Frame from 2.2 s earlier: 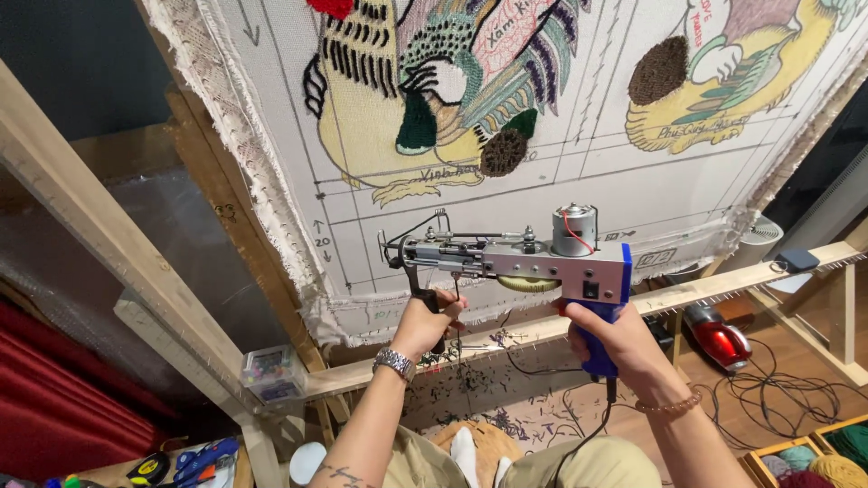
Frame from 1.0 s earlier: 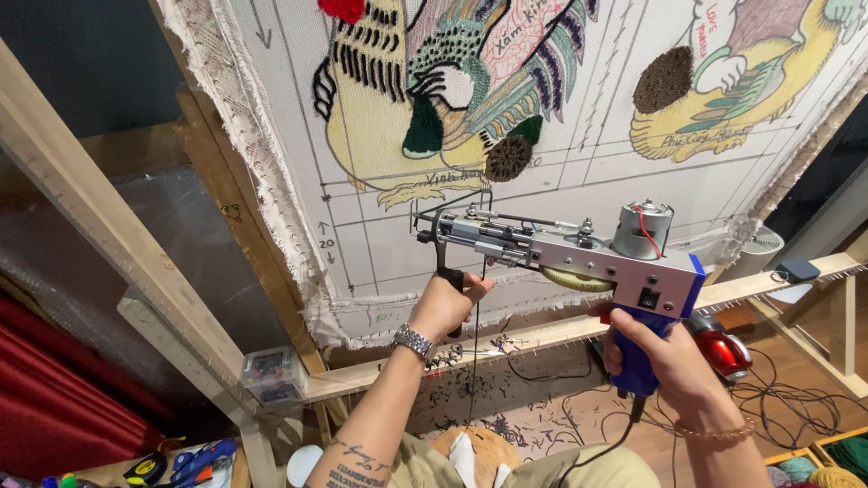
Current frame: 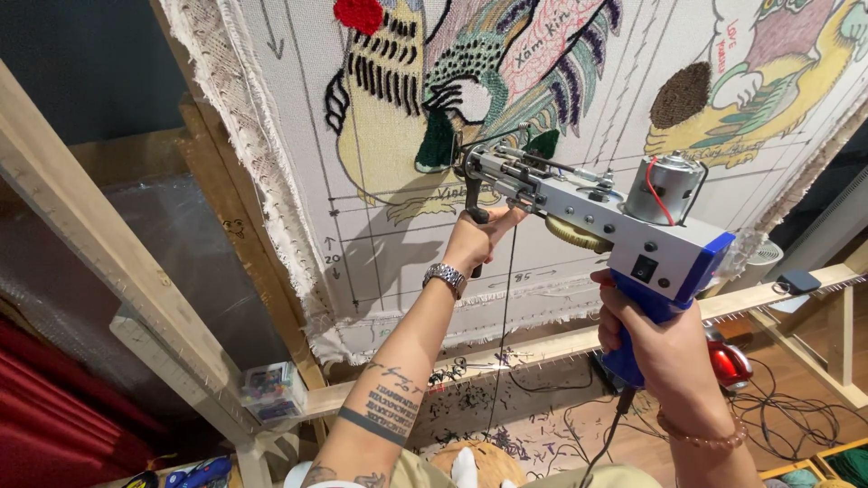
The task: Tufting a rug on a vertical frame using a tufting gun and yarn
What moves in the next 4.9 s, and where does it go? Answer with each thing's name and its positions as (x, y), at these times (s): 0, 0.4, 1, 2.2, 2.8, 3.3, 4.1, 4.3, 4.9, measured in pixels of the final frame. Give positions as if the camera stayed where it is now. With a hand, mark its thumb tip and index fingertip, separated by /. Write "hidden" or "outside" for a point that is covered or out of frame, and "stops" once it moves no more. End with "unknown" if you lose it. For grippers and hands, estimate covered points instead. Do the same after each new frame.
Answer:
silver and blue tufting gun: (604, 224) (583, 213) (545, 198) (535, 184) (559, 189) (629, 212) (647, 252) (652, 264) (655, 300)
left hand: (522, 209)/(524, 214) (511, 201)/(493, 218) (490, 187)/(490, 192) (488, 169)/(491, 177) (500, 180)/(480, 184) (533, 201)/(543, 206) (533, 253)/(541, 225) (504, 241)/(497, 196) (438, 153)/(433, 128)
right hand: (604, 290)/(596, 281) (582, 278)/(574, 268) (542, 255)/(535, 252) (537, 229)/(547, 252) (556, 240)/(553, 230) (635, 278)/(619, 258) (659, 322)/(637, 297) (660, 336)/(644, 317) (658, 367)/(643, 340)

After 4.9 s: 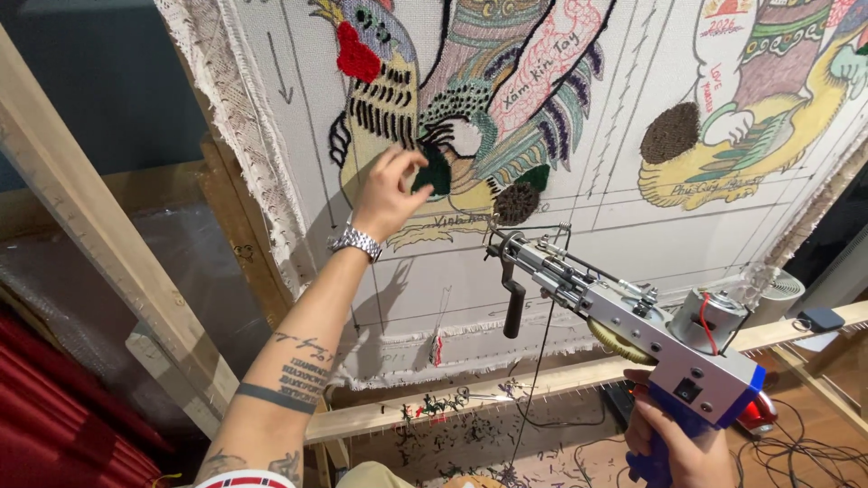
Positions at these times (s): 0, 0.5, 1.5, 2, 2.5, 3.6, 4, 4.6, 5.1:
silver and blue tufting gun: (637, 332) (625, 338) (627, 339) (626, 341) (623, 339) (519, 402) (465, 465) outside outside
left hand: (431, 188)/(427, 166) (451, 197)/(448, 190) (445, 204)/(446, 204) (449, 202)/(447, 198) (445, 217)/(434, 202) (439, 408)/(443, 392) (410, 480)/(408, 470) outside outside
right hand: (639, 400)/(627, 372) (630, 408)/(641, 411) (632, 405)/(623, 384) (631, 408)/(620, 393) (627, 405)/(615, 387) (535, 473)/(560, 441) outside/(533, 478) outside outside

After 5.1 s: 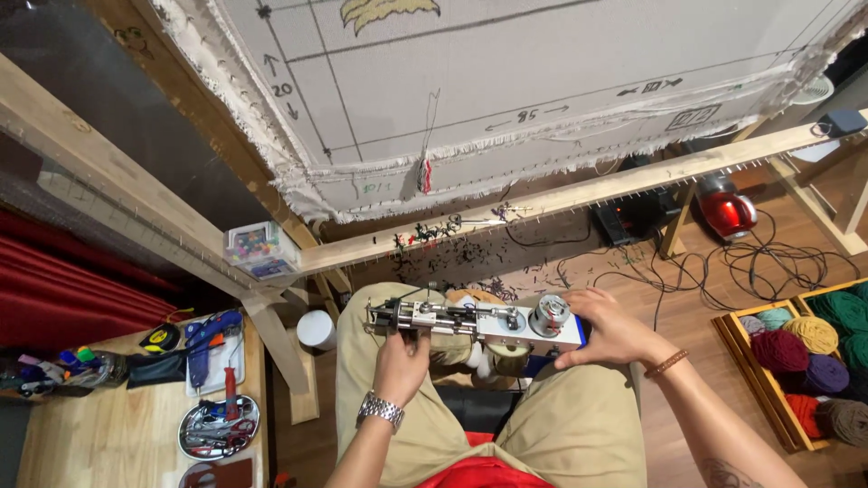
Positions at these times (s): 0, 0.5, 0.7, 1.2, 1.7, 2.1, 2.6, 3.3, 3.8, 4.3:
gold tweezers: hidden hidden hidden hidden (497, 156) outside outside outside outside outside
left hand: (429, 337)/(417, 340) (391, 329)/(394, 328) (352, 294)/(355, 293) (382, 192)/(381, 195) (400, 105)/(403, 106) outside outside outside outside outside
right hand: (558, 368)/(558, 317) (572, 343)/(548, 300) (557, 250)/(538, 244) (519, 197)/(524, 202) (510, 162)/(508, 160) outside outside outside outside outside

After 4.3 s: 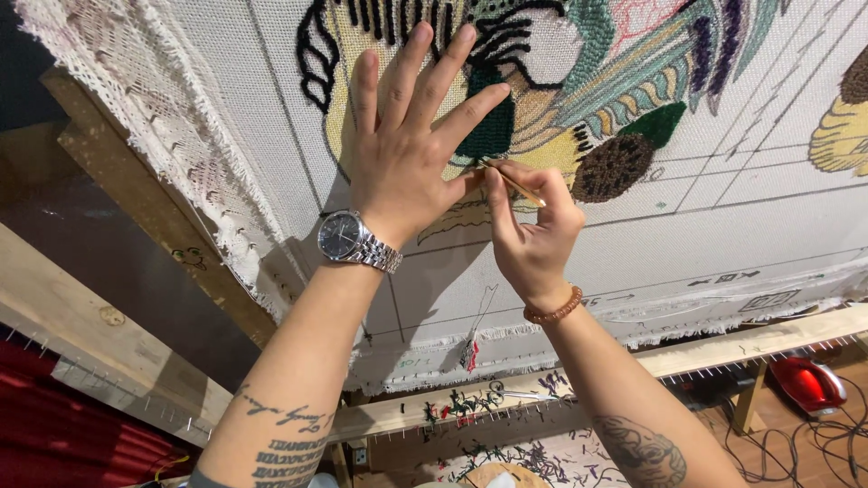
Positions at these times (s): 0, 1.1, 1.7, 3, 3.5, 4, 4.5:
gold tweezers: (515, 184) (513, 189) (535, 193) (514, 188) (510, 187) (517, 191) (524, 192)
left hand: (509, 162)/(508, 82) (487, 168)/(508, 86) (486, 175)/(504, 99) (468, 175)/(476, 148) (467, 175)/(475, 147) (468, 176)/(475, 148) (474, 154)/(460, 166)
right hand: (495, 176)/(501, 181) (493, 177)/(499, 187) (504, 187)/(520, 193) (490, 173)/(493, 179) (486, 176)/(492, 181) (490, 180)/(494, 182) (496, 181)/(507, 185)

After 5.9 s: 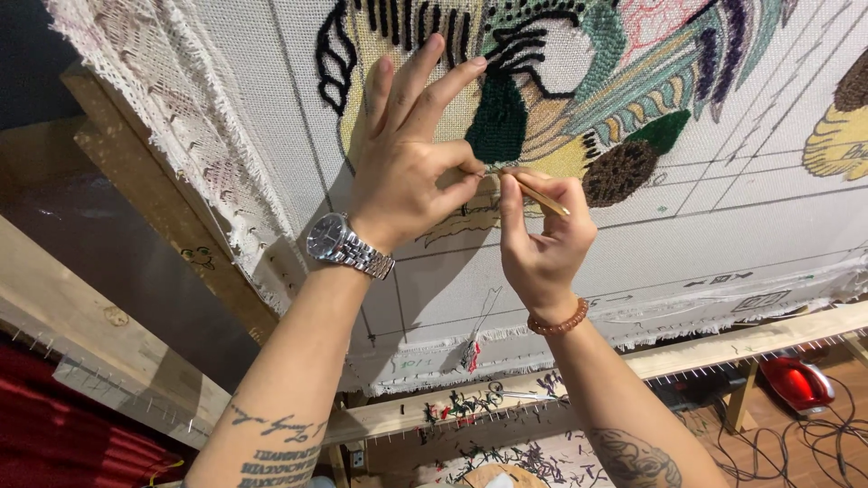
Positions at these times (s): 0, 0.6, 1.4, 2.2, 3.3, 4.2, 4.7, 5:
gold tweezers: (536, 194) (523, 184) (550, 195) (533, 200) (518, 187) (526, 195) (516, 193) (516, 190)
left hand: (490, 169)/(476, 178) (485, 168)/(488, 152) (497, 186)/(475, 179) (472, 177)/(471, 156) (471, 168)/(467, 144) stops
right hand: (510, 184)/(519, 188) (500, 174)/(505, 177) (526, 186)/(529, 176) (507, 188)/(511, 179) (496, 178)/(494, 165) (505, 185)/(503, 177) (496, 184)/(498, 174) (498, 176)/(497, 167)

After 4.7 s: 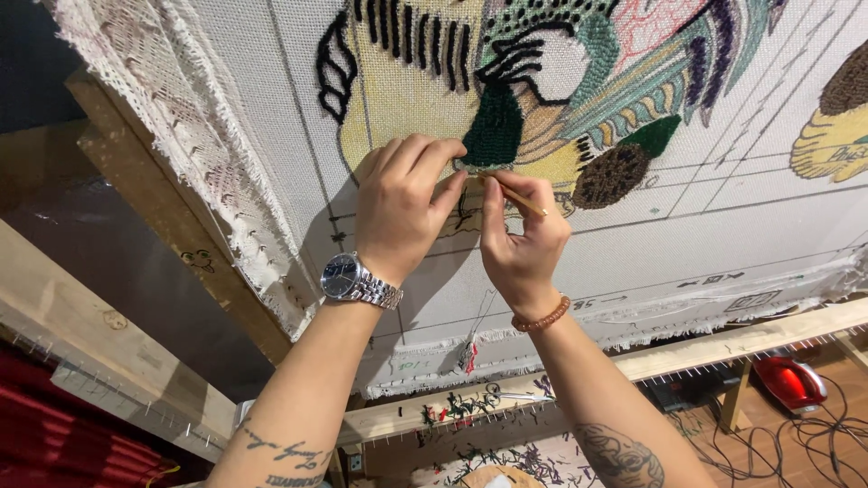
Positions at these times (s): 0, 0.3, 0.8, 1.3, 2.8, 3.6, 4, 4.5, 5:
gold tweezers: (514, 194) (514, 191) (524, 215) (515, 198) (505, 192) (507, 202) (494, 196) (490, 189) (497, 219)
left hand: (465, 170)/(463, 149) (465, 170)/(462, 148) (462, 172)/(463, 149) (461, 184)/(463, 156) (454, 178)/(458, 155) (451, 179)/(457, 154) (446, 190)/(453, 145) (443, 189)/(455, 144) (450, 179)/(452, 144)
right hand: (494, 185)/(496, 175) (496, 178)/(495, 169) (495, 199)/(493, 193) (491, 185)/(492, 175) (482, 179)/(485, 173) (484, 189)/(488, 181) (471, 181)/(477, 175) (466, 175)/(469, 172) (472, 201)/(473, 194)

